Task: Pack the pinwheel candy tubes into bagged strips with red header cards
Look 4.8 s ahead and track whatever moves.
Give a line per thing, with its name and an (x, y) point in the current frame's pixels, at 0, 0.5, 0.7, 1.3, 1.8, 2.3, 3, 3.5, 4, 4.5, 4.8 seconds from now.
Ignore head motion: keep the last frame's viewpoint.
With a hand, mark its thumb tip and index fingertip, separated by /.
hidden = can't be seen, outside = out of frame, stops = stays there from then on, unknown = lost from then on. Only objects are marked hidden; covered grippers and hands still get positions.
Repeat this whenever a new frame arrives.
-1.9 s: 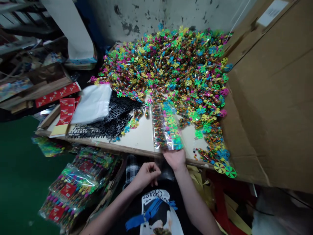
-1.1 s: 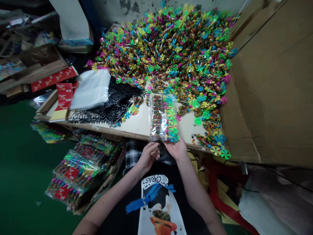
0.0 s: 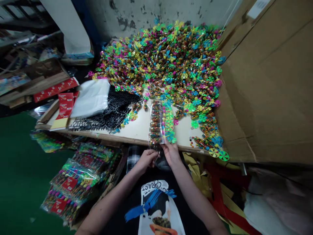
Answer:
white rectangular card: hidden hidden hidden (228, 185) (188, 112) stops
thin clear adhesive liner strip: hidden hidden hidden hidden hidden hidden hidden hidden hidden (150, 170) (265, 173)
left hand: (161, 151)/(158, 157) (161, 142)/(165, 154) (162, 143)/(165, 155) (163, 141)/(166, 155) (160, 154)/(158, 162) (157, 152)/(155, 159) (149, 163)/(151, 165) (146, 170)/(146, 170) (147, 161)/(145, 167) (145, 157)/(144, 163) (142, 161)/(139, 166)
right hand: (163, 138)/(167, 133) (165, 143)/(168, 138) (165, 147)/(168, 143) (248, 201)/(251, 199) (166, 147)/(169, 136) (151, 140)/(146, 132) (160, 159)/(157, 157) (144, 166)/(144, 166) (146, 166)/(147, 169) (158, 183)/(161, 187) (219, 191)/(227, 202)

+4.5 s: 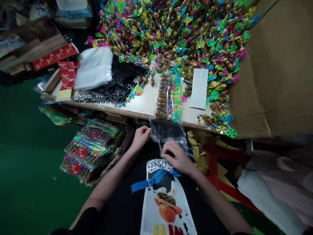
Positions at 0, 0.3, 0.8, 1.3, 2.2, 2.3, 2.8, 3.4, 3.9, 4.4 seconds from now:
clear bag of pinwheel candy tubes: (169, 99) (170, 99) (172, 99) (173, 98) (172, 99) (172, 99) (174, 99) (173, 98) (172, 87) (162, 90)
thin clear adhesive liner strip: (157, 140) (275, 150) hidden hidden hidden hidden hidden hidden hidden hidden
left hand: (153, 129)/(151, 135) (149, 132)/(146, 138) (151, 124)/(155, 121) (151, 118)/(152, 121) (154, 110)/(152, 116) (153, 109)/(151, 112) (172, 121)/(171, 108) (169, 123)/(169, 108) (153, 108)/(157, 103) (139, 98)/(145, 98)
right hand: (166, 150)/(168, 154) (221, 163)/(226, 173) (185, 132)/(181, 127) (185, 120)/(182, 122) (180, 116)/(180, 123) (180, 116)/(180, 122) (184, 112)/(185, 111) (179, 106)/(180, 109) (182, 85)/(180, 87) (188, 75)/(188, 80)

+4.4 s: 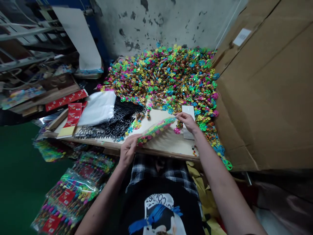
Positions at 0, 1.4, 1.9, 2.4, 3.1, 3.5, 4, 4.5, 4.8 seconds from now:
clear bag of pinwheel candy tubes: (156, 131) (164, 122) stops
yellow-backed sheet of red labels: (72, 119) (71, 115) (68, 119) (65, 115) (161, 120) (166, 132) (164, 135) stops
red label sticker: hidden hidden hidden hidden (162, 112) (167, 130) (164, 132) stops
left hand: (136, 138)/(141, 136) (69, 125)/(59, 127) (58, 127)/(58, 130) (54, 116)/(54, 118) (154, 131)/(150, 124) (167, 131)/(166, 129) (166, 130)/(164, 135) (164, 126)/(162, 131) (164, 126)/(162, 132)

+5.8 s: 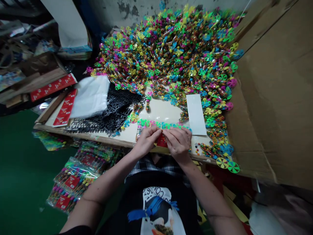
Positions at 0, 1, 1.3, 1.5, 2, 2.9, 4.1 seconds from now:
yellow-backed sheet of red labels: (161, 142) (163, 142) (162, 143) (159, 146) (158, 149) hidden (88, 101)
red label sticker: (162, 140) (166, 138) (164, 141) (162, 143) (163, 143) (203, 145) (164, 133)
left hand: (165, 129)/(160, 137) (164, 133)/(166, 134) (166, 136)/(164, 137) stops
right hand: (166, 135)/(162, 131) (168, 133)/(167, 128) (167, 134)/(164, 132) (165, 136)/(162, 133) (167, 137)/(164, 134) (208, 152)/(211, 154) (158, 127)/(160, 127)

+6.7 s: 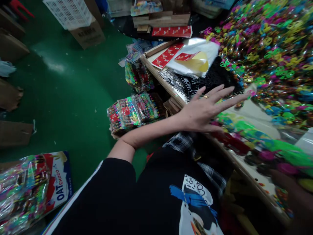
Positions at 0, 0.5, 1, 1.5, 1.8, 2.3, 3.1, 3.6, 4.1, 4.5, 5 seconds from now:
clear bag of pinwheel candy tubes: hidden (153, 121) (136, 124) (125, 126) (145, 127) stops
white rectangular card: (303, 137) (303, 137) (303, 137) (303, 137) (303, 137) (303, 137) (303, 137) (303, 137) outside outside outside
yellow-backed sheet of red labels: (193, 61) (193, 61) (193, 61) (193, 61) (193, 61) (193, 61) (185, 5) (173, 36) (166, 56) stops
left hand: (223, 127)/(237, 99) (151, 129)/(154, 122) unknown

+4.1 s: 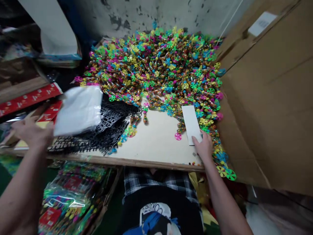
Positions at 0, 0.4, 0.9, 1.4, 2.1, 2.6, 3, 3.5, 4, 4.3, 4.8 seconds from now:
white rectangular card: (192, 125) (193, 121) (196, 131) stops
black plastic holder strip: hidden hidden hidden (132, 100) (151, 149) (150, 152) (149, 152) (150, 150) (159, 150) (164, 151) (164, 150)
black plastic holder strip: hidden hidden hidden (169, 125) (160, 116) (119, 112) (112, 116) hidden hidden hidden hidden
candy tube with green pinwheel and pink cap: (146, 116) (146, 116) (146, 116) (146, 116) (146, 116) (146, 116) (146, 116) (150, 116) (165, 134) (169, 135) (171, 135)
right hand: (193, 136)/(197, 131) (194, 130)/(200, 125) (207, 135)/(209, 130) (186, 133)/(184, 129) (167, 119)/(164, 118) (126, 114)/(120, 115) (120, 117)/(116, 117) (149, 119)/(149, 116) (167, 134)/(164, 134) (173, 134)/(170, 134) (175, 134)/(171, 134)

